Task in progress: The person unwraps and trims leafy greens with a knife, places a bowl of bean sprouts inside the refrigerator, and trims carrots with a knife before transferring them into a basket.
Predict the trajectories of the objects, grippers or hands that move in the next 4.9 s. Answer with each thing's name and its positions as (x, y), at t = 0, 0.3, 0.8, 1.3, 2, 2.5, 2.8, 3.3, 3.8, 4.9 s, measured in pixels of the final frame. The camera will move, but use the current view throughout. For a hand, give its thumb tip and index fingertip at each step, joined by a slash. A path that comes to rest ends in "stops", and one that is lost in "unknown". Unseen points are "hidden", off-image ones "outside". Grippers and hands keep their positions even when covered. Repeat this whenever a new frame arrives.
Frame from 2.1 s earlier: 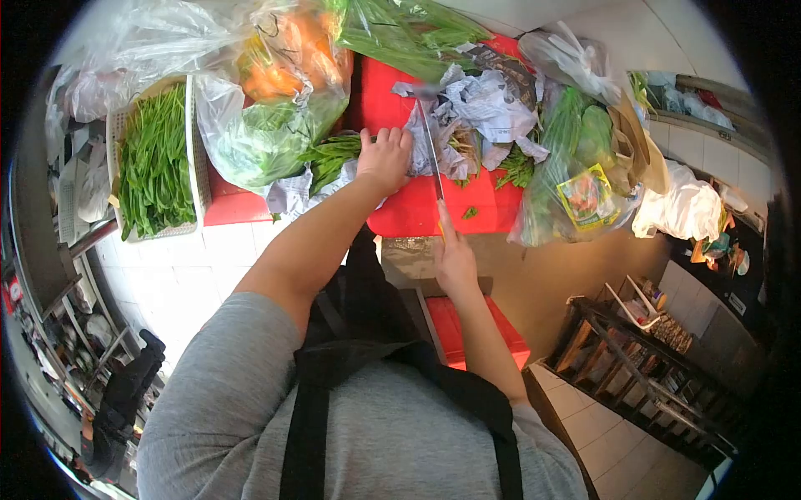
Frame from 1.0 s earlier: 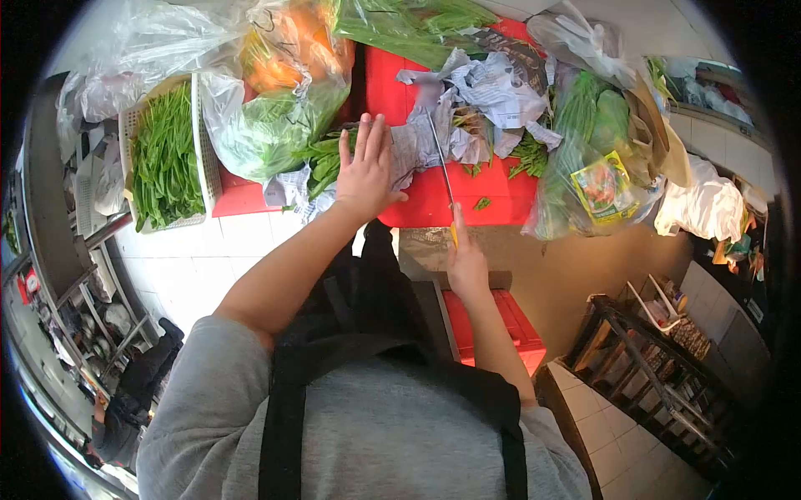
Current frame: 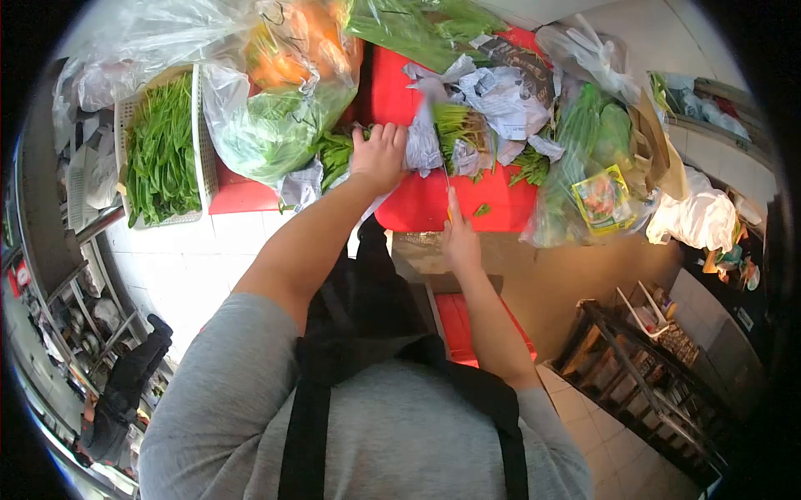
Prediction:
knife with orange handle: (443, 162) (457, 139) (465, 176) (460, 167) (453, 171) (439, 143) (437, 149) (458, 163) (477, 177) (477, 177)
bunch of leafy greens: (354, 152) (352, 153) (375, 152) (360, 164) (366, 155) (370, 150) (370, 151) (388, 152) (119, 224) (127, 196)
pale blue wrapping paper: (413, 147) (404, 140) (388, 157) (401, 159) (409, 152) (410, 148) (409, 148) (369, 199) (118, 225) (138, 170)
left hand: (405, 174)/(400, 129) (401, 170)/(385, 126) (393, 187)/(392, 130) (398, 182)/(396, 135) (405, 169)/(404, 128) (403, 169)/(404, 126) (403, 168)/(404, 124) (392, 188)/(395, 137) (115, 195)/(101, 170) (113, 179)/(125, 171)
right hand: (447, 222)/(453, 187) (469, 197)/(470, 163) (455, 185)/(467, 157) (463, 195)/(477, 174) (464, 231)/(472, 223) (451, 197)/(459, 191) (446, 196)/(453, 191) (473, 189)/(498, 163) (142, 235)/(136, 162) (137, 157)/(148, 151)

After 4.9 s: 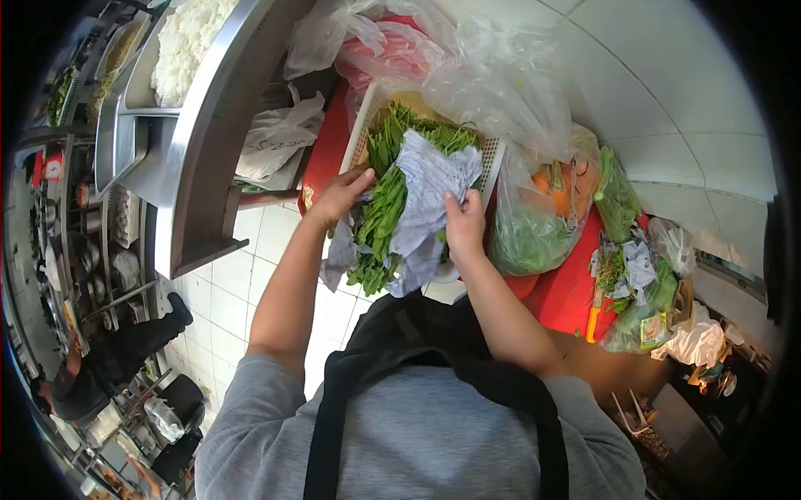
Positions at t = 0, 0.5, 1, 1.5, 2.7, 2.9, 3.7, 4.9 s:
bunch of leafy greens: (386, 212) (393, 214) (415, 218) (407, 202) (380, 183) (380, 183) (380, 183) (403, 197)
pale blue wrapping paper: (425, 200) (432, 193) (407, 211) (383, 225) (425, 204) (423, 198) (429, 177) (573, 333)
left hand: (379, 183)/(373, 178) (396, 152)/(397, 151) (387, 171)/(399, 184) (382, 177)/(380, 170) (390, 193)/(384, 190) (376, 177)/(370, 174) (378, 198)/(365, 154) (436, 234)/(447, 209)
right hand: (446, 193)/(451, 193) (430, 210)/(461, 178) (420, 209)/(447, 198) (406, 195)/(419, 178) (450, 172)/(457, 172) (447, 154)/(452, 154) (463, 139)/(441, 113) (628, 341)/(628, 328)

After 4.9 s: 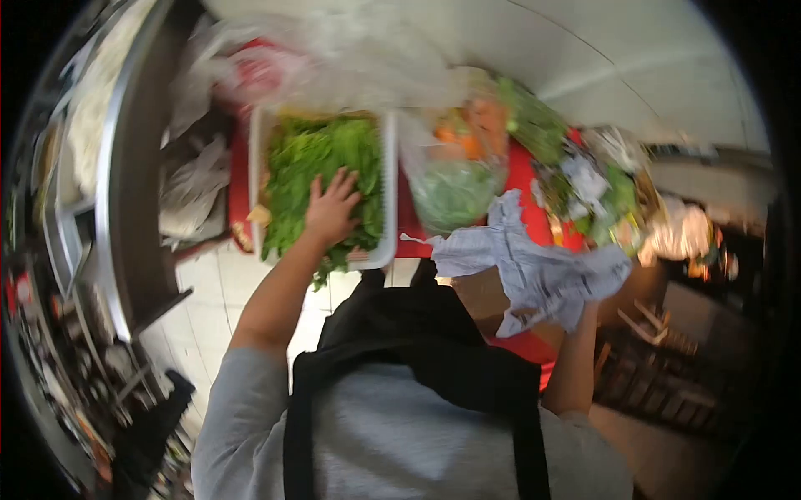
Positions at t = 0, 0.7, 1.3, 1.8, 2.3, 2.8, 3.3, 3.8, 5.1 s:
knife with orange handle: (556, 227) (556, 227) (556, 227) (615, 231) (595, 247) (545, 221) (535, 261) hidden hidden
bunch of leafy greens: (313, 200) (319, 206) (319, 206) (319, 206) (319, 206) (319, 206) (312, 259) (318, 256) (175, 338)
pale blue wrapping paper: (536, 269) (587, 171) (587, 159) (585, 172) (585, 172) (585, 172) (585, 172) hidden hidden
white plastic basket: (323, 187) (323, 187) (323, 187) (323, 187) (323, 187) (321, 189) (321, 233) (323, 229) (186, 320)
left hand: (357, 222)/(359, 195) (514, 228)/(532, 201) (599, 208)/(604, 200) (568, 244)/(582, 228) (382, 286)/(357, 296) (355, 250)/(356, 250) (339, 311)/(327, 294) (276, 329)/(286, 312) (221, 348)/(225, 341)
right hand: (595, 255)/(589, 242) (598, 189)/(605, 176) (561, 255)/(570, 242) (631, 254)/(631, 240) (599, 286)/(599, 275) (542, 249)/(552, 242) (450, 266)/(445, 250) (370, 157)/(366, 144) (206, 287)/(206, 278)

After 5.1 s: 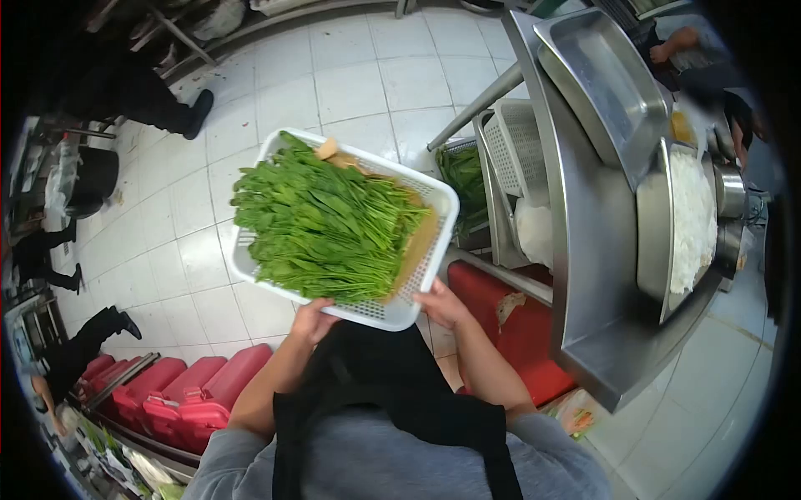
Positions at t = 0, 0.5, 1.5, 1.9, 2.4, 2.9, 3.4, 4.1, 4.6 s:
bunch of leafy greens: (319, 225) (314, 208) (316, 213) (322, 210) (451, 228) (492, 237) (524, 210) (510, 235) (510, 235)
white plastic basket: (343, 230) (334, 216) (336, 222) (341, 221) (447, 244) (484, 242) (519, 221) (511, 238) (511, 238)
tray of long green leaves: (463, 185) (491, 213) (507, 220) (516, 213) hidden hidden hidden hidden hidden
left hand: (328, 298)/(331, 291) (309, 280)/(308, 268) (304, 283)/(306, 271) (305, 283)/(306, 274) (391, 261)/(396, 240) (458, 237)/(464, 200) (502, 210)/(496, 173) (371, 338)/(372, 312) (167, 361)/(162, 302)
right hand: (418, 290)/(414, 268) (512, 245)/(507, 249) (487, 220)/(472, 213) (517, 241)/(509, 226) (485, 309)/(499, 297) (410, 380)/(427, 358) (421, 373)/(437, 352) (407, 376)/(418, 355) (401, 394)/(419, 364)

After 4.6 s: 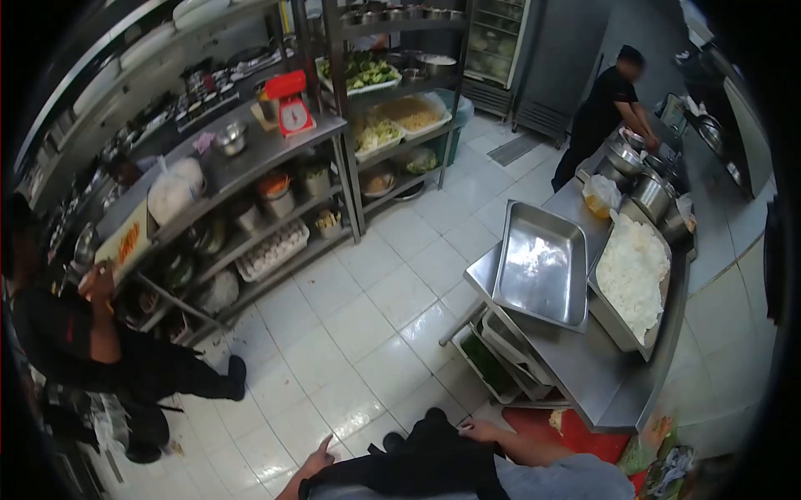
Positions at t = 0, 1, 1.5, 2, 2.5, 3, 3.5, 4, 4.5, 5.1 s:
steel pot of bean sprouts: hidden (546, 259) (546, 259) (546, 260) (514, 194) (523, 136) (536, 129) (544, 119) (543, 111) (539, 112)
left hand: (338, 462)/(329, 439) (274, 260)/(275, 256) (352, 195)/(358, 193) (388, 172)/(393, 175) (416, 155)/(423, 161) (486, 126)/(493, 128) (470, 117)/(471, 117) (506, 45)/(506, 44) (521, 27)/(520, 26) (524, 29)/(522, 28)
right hand: (457, 435)/(461, 425) (424, 186)/(420, 194) (535, 245)/(530, 250) (539, 257)/(539, 264) (503, 191)/(507, 201) (521, 138)/(520, 144) (535, 133)/(533, 135) (542, 123)/(542, 125) (541, 114)/(542, 117) (541, 115)/(541, 117)

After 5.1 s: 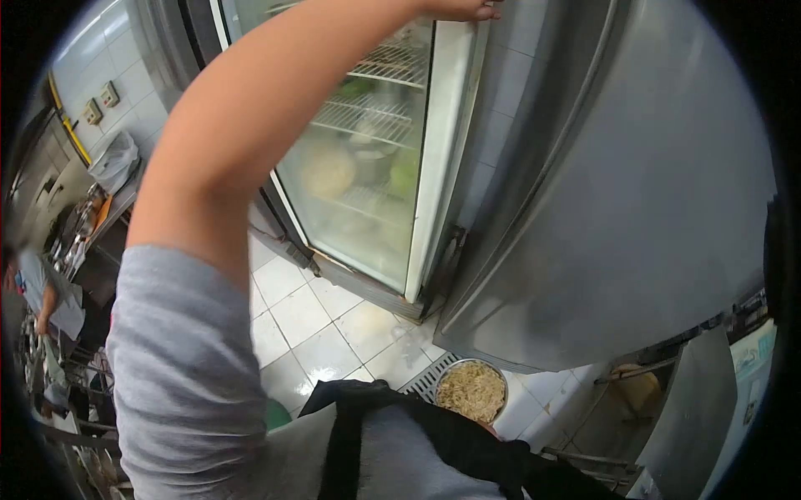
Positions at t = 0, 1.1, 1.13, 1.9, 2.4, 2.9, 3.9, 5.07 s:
steel pot of bean sprouts: (472, 392) (413, 277) (416, 269) (386, 183) (370, 167) (370, 163) (370, 163) hidden
glass refrigerator door: (363, 150) (109, 290) (114, 294) (178, 389) (176, 373) (173, 367) (288, 436) hidden
left hand: (487, 10)/outside (117, 475)/(110, 468) (125, 482)/(118, 472) outside outside outside (382, 497)/outside unknown
right hand: (461, 429)/(463, 426) (420, 386)/(400, 348) (422, 379)/(402, 343) (393, 237)/(381, 230) (370, 208)/(362, 202) (370, 240)/(374, 229) (522, 398)/(518, 381) unknown

